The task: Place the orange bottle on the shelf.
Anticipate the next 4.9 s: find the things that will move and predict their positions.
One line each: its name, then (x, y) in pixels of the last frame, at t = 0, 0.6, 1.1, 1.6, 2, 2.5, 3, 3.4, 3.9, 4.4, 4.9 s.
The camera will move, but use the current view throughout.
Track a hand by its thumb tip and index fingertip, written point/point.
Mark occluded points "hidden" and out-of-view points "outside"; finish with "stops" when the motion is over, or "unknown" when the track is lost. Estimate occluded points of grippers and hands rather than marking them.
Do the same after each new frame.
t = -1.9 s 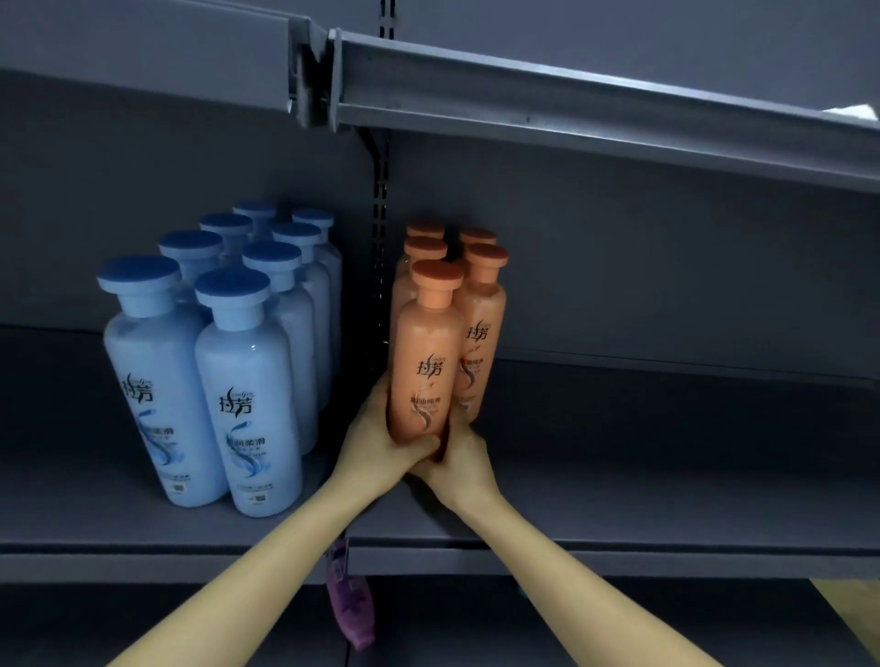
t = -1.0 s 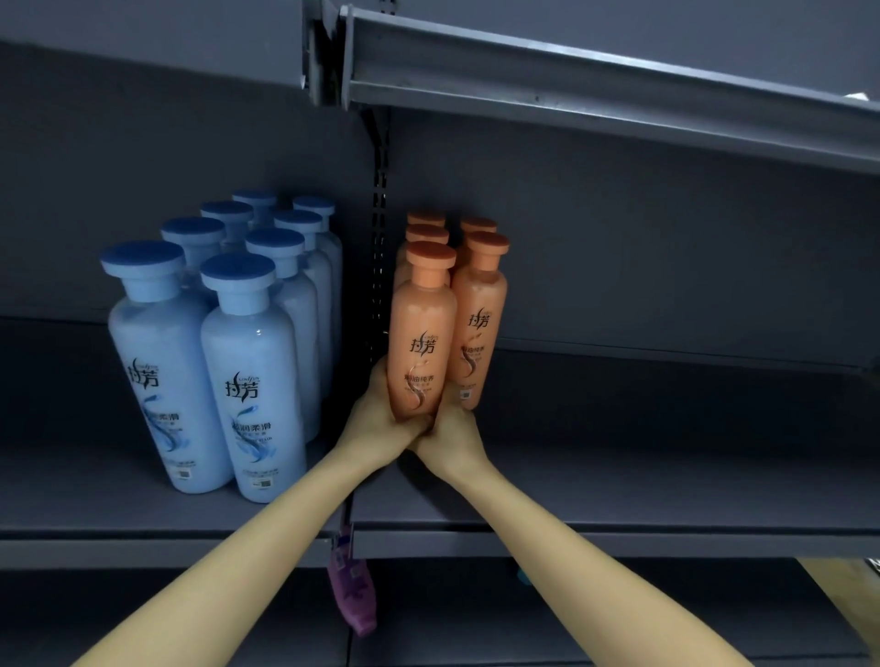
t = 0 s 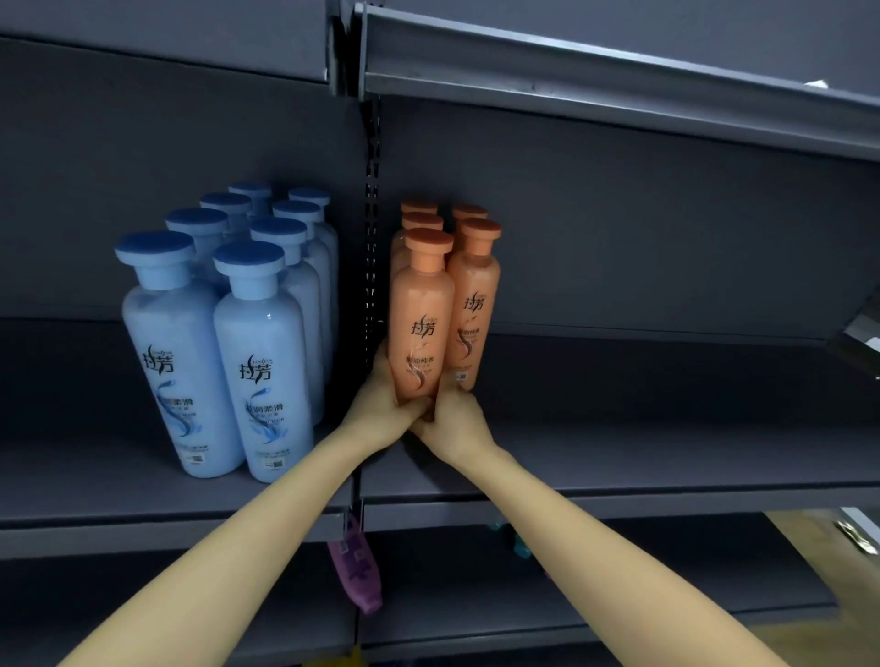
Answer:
teal bottle: hidden (230, 540) (230, 540) (230, 540) (230, 540) (230, 540) (230, 540) (230, 540) (230, 540) (226, 541) (130, 581)
left hand: (428, 401)/(398, 332) (420, 443)/(400, 404) (454, 603)/(423, 539) outside outside outside outside outside/(216, 640) (247, 587)/(231, 548) (250, 573)/(231, 534) (153, 631)/(138, 581)
right hand: (411, 412)/(431, 379) (431, 457)/(438, 414) (490, 606)/(490, 541) outside outside outside outside (254, 659)/(272, 611) (258, 562)/(274, 524) (255, 531)/(265, 529) (171, 577)/(172, 577)

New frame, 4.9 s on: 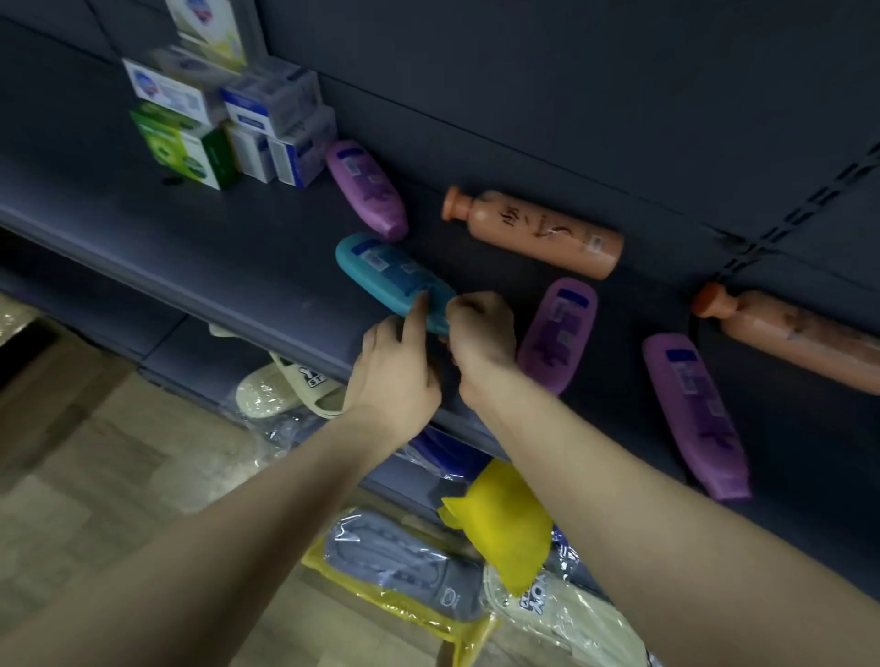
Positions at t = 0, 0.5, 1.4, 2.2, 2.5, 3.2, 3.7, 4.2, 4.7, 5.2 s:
orange shampoo bottle: (535, 232) (535, 232) (535, 232) (535, 232) (535, 232) (535, 232) (535, 232) (533, 232) (533, 247) (526, 271)
teal bottle: (399, 282) (311, 257) (319, 262) stops
purple bottle: (557, 338) (557, 338) (559, 341) (786, 418) (771, 427) (775, 441) stops
left hand: (425, 358)/(416, 284) (351, 343)/(345, 273) (531, 382)/(539, 358) (740, 457)/(764, 416) (745, 465)/(767, 441) (613, 396)/(617, 366) (530, 320)/(517, 281) (511, 281)/(510, 242) (498, 296)/(500, 257) (484, 319)/(482, 285)
right hand: (452, 300)/(446, 303) (380, 296)/(366, 267) (542, 397)/(540, 391) (731, 446)/(738, 437) (735, 449)/(734, 446) (657, 392)/(662, 358) (575, 306)/(600, 271) (573, 278)/(601, 210) (557, 305)/(582, 251) (550, 329)/(585, 269)

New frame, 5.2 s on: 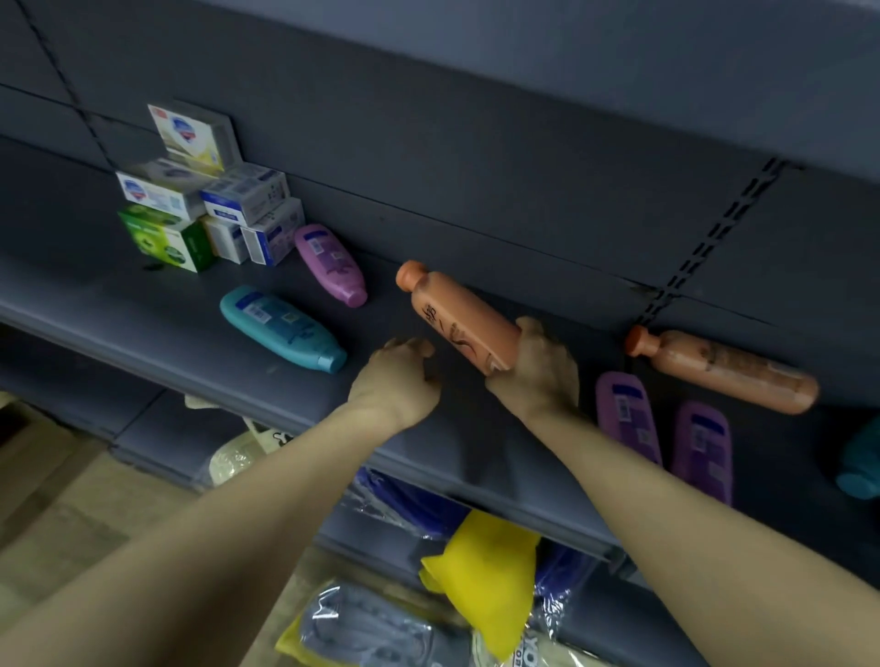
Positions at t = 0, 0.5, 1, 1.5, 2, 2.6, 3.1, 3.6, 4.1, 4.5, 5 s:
orange shampoo bottle: (467, 326) (411, 346) (295, 345) outside hidden hidden hidden hidden hidden hidden hidden
left hand: (431, 371)/(430, 340) (418, 364)/(352, 310) (321, 337)/(181, 293) outside unknown
right hand: (492, 375)/(518, 322) (462, 424)/(484, 358) (409, 468)/(442, 361) (268, 507)/(332, 198) unknown

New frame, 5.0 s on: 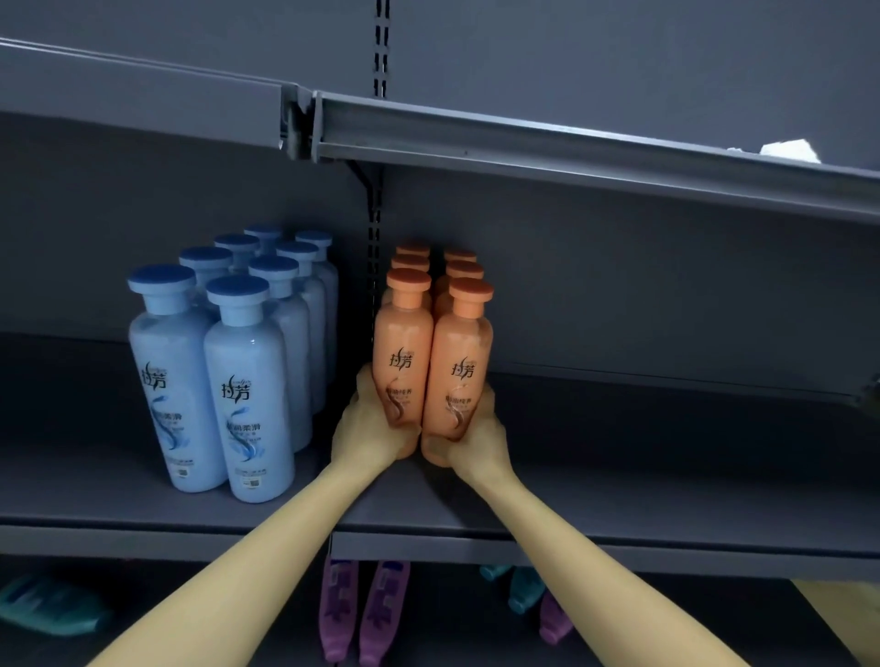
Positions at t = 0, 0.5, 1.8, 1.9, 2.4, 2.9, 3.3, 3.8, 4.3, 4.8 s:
left hand: (425, 419)/(376, 361) (422, 422)/(373, 362) (290, 629)/(281, 563) (274, 657)/(264, 586) outside/(263, 640) outside/(352, 636) outside/(407, 638) outside outside outside
right hand: (424, 440)/(464, 380) (427, 436)/(464, 380) outside/(400, 603) outside/(388, 638) outside outside outside/(519, 661) outside outside outside

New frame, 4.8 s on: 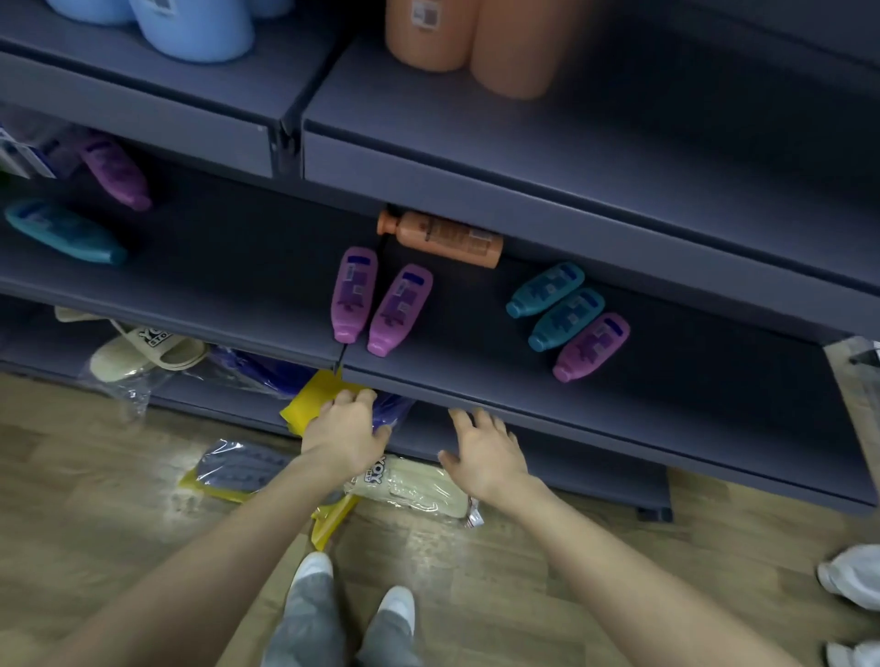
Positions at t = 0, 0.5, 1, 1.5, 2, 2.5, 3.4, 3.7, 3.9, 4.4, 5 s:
purple bottle: (399, 309) (399, 309) (396, 308) (389, 306) (316, 299) (283, 282) (292, 289) stops
purple bottle: (353, 293) (353, 293) (349, 289) (345, 289) (294, 269) (235, 279) (243, 286) stops
left hand: (388, 419)/(371, 389) (360, 368)/(349, 343) (359, 331)/(335, 300) (348, 322)/(338, 316) (287, 306)/(286, 303) (242, 312)/(240, 313) (344, 334)/(321, 290) (375, 350)/(361, 308) (385, 358)/(374, 315) (390, 352)/(386, 319) (403, 332)/(398, 302)
right hand: (440, 446)/(452, 406) (398, 379)/(413, 355) (378, 335)/(404, 317) (358, 336)/(376, 330) (304, 328)/(312, 307) (272, 313)/(294, 287) (364, 323)/(364, 308) (400, 332)/(403, 313) (420, 339)/(422, 319) (444, 341)/(453, 316) (449, 325)/(458, 296)

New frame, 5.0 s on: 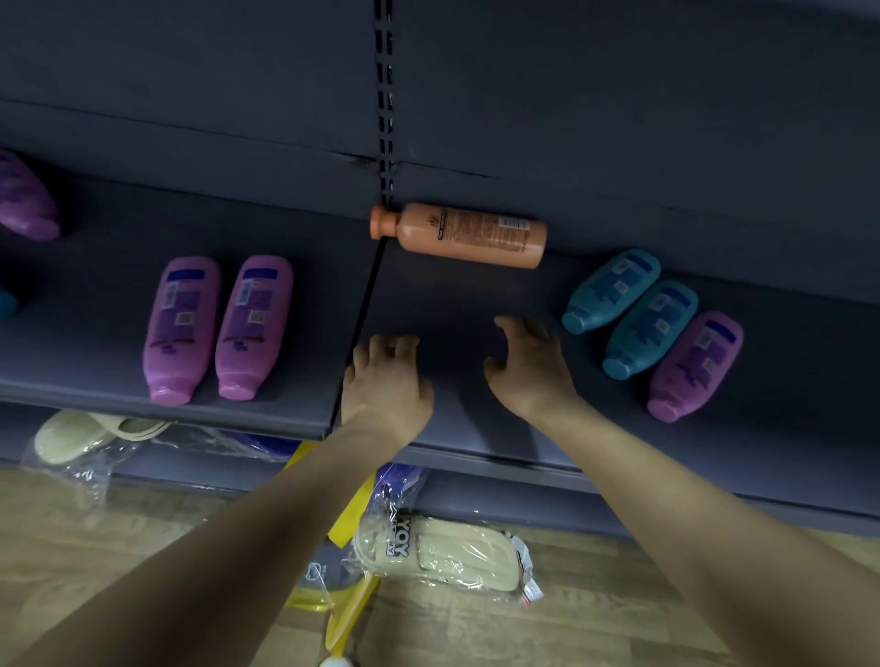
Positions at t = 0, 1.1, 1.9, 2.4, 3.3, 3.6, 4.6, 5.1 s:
orange shampoo bottle: (461, 234) (460, 233) (457, 257) (444, 302) (417, 348) (440, 366) (674, 476) (841, 480)
left hand: (423, 372)/(410, 327) (421, 314)/(414, 268) (413, 345)/(413, 308) (405, 365)/(404, 332) (408, 424)/(378, 371) (427, 449)/(420, 403) unknown
right hand: (489, 354)/(496, 311) (465, 291)/(474, 211) (472, 298)/(487, 223) (473, 341)/(476, 273) (466, 412)/(477, 351) (488, 461)/(499, 361) (650, 646)/(605, 410) outside/(805, 371)

